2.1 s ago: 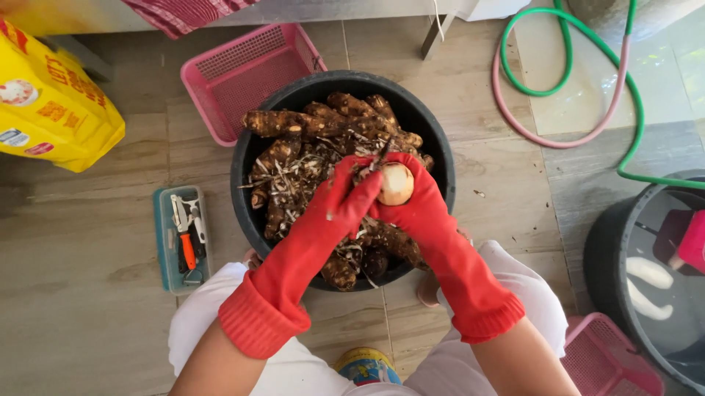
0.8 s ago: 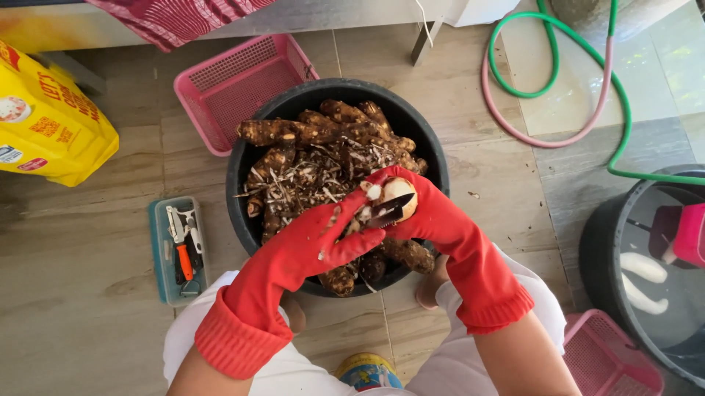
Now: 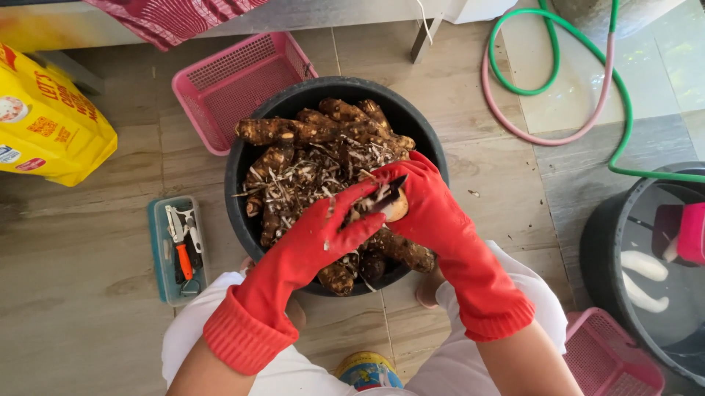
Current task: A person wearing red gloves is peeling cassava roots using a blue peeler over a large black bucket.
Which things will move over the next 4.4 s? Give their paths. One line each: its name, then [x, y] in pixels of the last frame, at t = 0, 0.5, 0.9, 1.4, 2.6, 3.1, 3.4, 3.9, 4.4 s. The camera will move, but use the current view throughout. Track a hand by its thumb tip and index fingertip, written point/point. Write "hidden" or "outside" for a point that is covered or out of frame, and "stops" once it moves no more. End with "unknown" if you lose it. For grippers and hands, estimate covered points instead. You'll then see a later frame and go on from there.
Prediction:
peeled white root: [393, 205] [390, 192] [390, 187] [389, 188] [393, 184] [389, 184] [395, 176] [403, 176] [411, 175]
yellow-handled knife: [369, 208] [369, 220] [373, 216] [371, 217] [361, 199] [328, 221] [321, 229] [325, 222] [378, 221]
left hand: [376, 224]/[380, 183] [386, 244]/[381, 176] [385, 233]/[382, 174] [390, 233]/[381, 170] [378, 209]/[380, 173] [351, 193]/[330, 163] [349, 195]/[341, 175] [355, 193]/[347, 165] [390, 238]/[394, 198]
right hand: [371, 214]/[376, 184] [376, 203]/[379, 166] [376, 206]/[377, 160] [378, 194]/[384, 138] [369, 208]/[398, 131] [380, 180]/[388, 156] [421, 148]/[391, 157] [432, 144]/[396, 158] [438, 142]/[398, 159]

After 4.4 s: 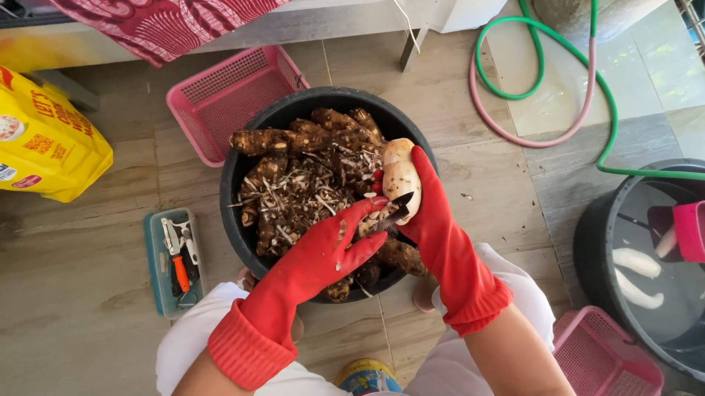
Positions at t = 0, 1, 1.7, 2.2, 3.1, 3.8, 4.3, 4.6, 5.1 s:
peeled white root: [401, 180] [392, 193] [386, 197] [390, 196] [388, 174] [403, 178] [397, 189] [387, 188] [380, 201]
yellow-handled knife: [368, 225] [361, 211] [357, 201] [365, 208] [352, 200] [377, 236] [359, 203] [360, 214] [349, 207]
left hand: [380, 241]/[383, 202] [375, 222]/[381, 172] [370, 214]/[365, 173] [378, 223]/[371, 176] [365, 211]/[362, 170] [389, 256]/[386, 192] [371, 209]/[376, 165] [374, 224]/[361, 157] [362, 222]/[354, 161]
right hand: [424, 148]/[387, 166] [406, 159]/[375, 172] [391, 161]/[371, 179] [400, 165]/[377, 167] [401, 161]/[389, 159] [420, 149]/[387, 170] [418, 145]/[380, 172] [404, 156]/[374, 171] [389, 172]/[370, 182]

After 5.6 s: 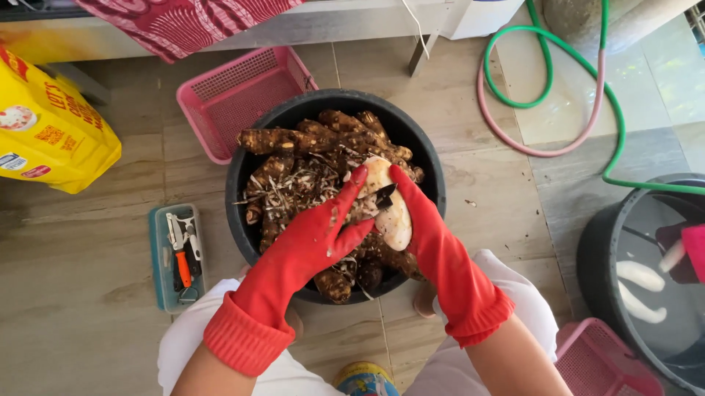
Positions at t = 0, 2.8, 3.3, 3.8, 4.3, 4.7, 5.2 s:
yellow-handled knife: [359, 210] [313, 247] [282, 226] [291, 208] [285, 199] [286, 200] [278, 197]
left hand: [370, 224]/[365, 170] [316, 262]/[316, 240] [296, 226]/[288, 205] [300, 212]/[287, 175] [298, 208]/[281, 168] [298, 206]/[281, 168] [286, 203]/[271, 164]
right hand: [396, 168]/[377, 181] outside [525, 215]/[526, 181] [377, 249]/[393, 216] [378, 168]/[383, 162] [348, 217]/[354, 177] [347, 215]/[357, 185]

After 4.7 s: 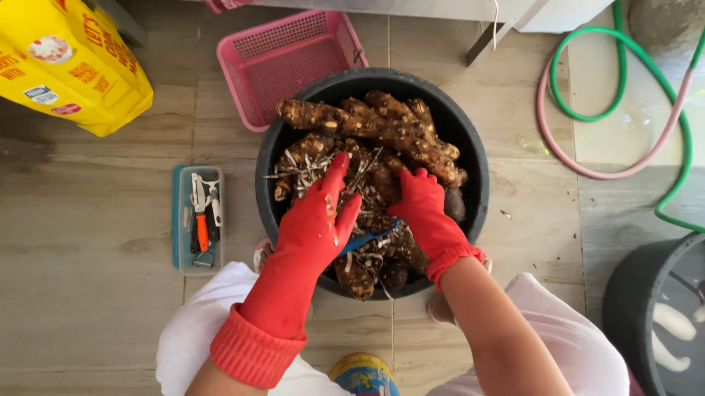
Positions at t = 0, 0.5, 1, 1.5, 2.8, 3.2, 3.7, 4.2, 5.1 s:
yellow-handled knife: [345, 194] [336, 194] [337, 178] [336, 215] [352, 186] [381, 190] [462, 237] [469, 240] [474, 248]
long brown root: [386, 185] [381, 182] [387, 183] [417, 180] [420, 185] [460, 182] [450, 212] [444, 220] [439, 209]
left hand: [358, 202]/[345, 157] [347, 197]/[336, 152] [341, 188]/[339, 151] [345, 176]/[335, 132] [359, 164]/[343, 109] [386, 180]/[383, 130] [461, 249]/[462, 185] [468, 256]/[469, 183] [460, 249]/[477, 206]
right hand: [387, 213]/[399, 173] [386, 211]/[400, 181] [383, 209]/[397, 185] [426, 226]/[449, 176] [429, 230]/[453, 181] [459, 185]/[439, 188] [480, 181]/[437, 191] [472, 182]/[431, 197] [464, 187]/[425, 195]

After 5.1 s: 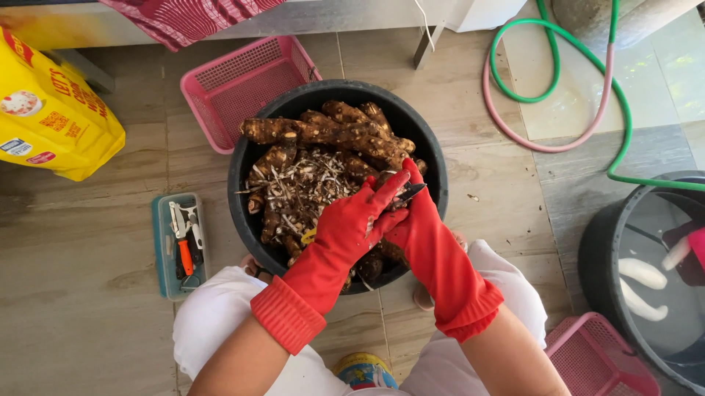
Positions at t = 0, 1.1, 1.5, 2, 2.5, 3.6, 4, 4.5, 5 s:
yellow-handled knife: [389, 202] [295, 202] [300, 213] stops
blue peeler: [324, 235] [324, 235] [335, 222] [308, 211] [322, 230] [326, 221] [337, 236] [317, 202] [339, 235]
long brown root: [391, 189] [384, 179] [380, 168] [367, 205] [354, 238] [349, 244] [350, 241] [351, 242] [344, 244]
left hand: [400, 216]/[405, 173] [311, 210]/[298, 183] [331, 232]/[321, 230] [317, 205]/[324, 196] [323, 234]/[321, 232] [315, 238]/[310, 238] [324, 254]/[321, 247] [307, 213]/[303, 214] [329, 251]/[322, 248]
right hand: [408, 165]/[377, 179] [391, 165]/[374, 181] [368, 199]/[373, 178] [367, 209]/[367, 201] [366, 227]/[351, 247] [365, 234]/[348, 251] [367, 234]/[350, 252] [369, 233]/[354, 250] [362, 233]/[345, 252]

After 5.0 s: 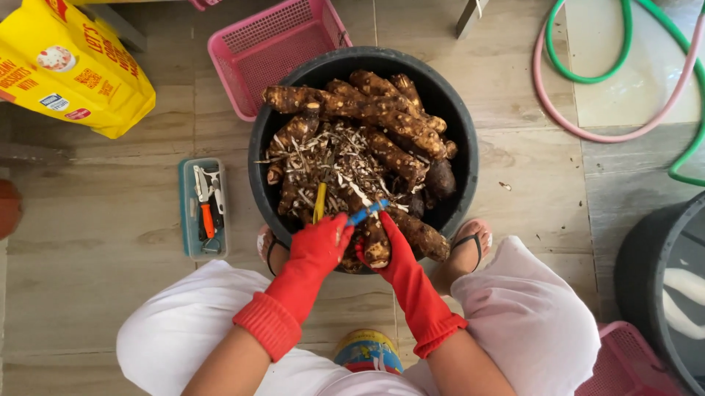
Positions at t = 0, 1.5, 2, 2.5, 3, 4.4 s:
blue peeler: [359, 216] [336, 185] [331, 182] [359, 216] [342, 192] [345, 186]
left hand: [350, 229]/[344, 224] [333, 203]/[329, 202] [329, 194]/[322, 194] [348, 230]/[344, 224] [337, 214]/[331, 211] [337, 204]/[337, 208]

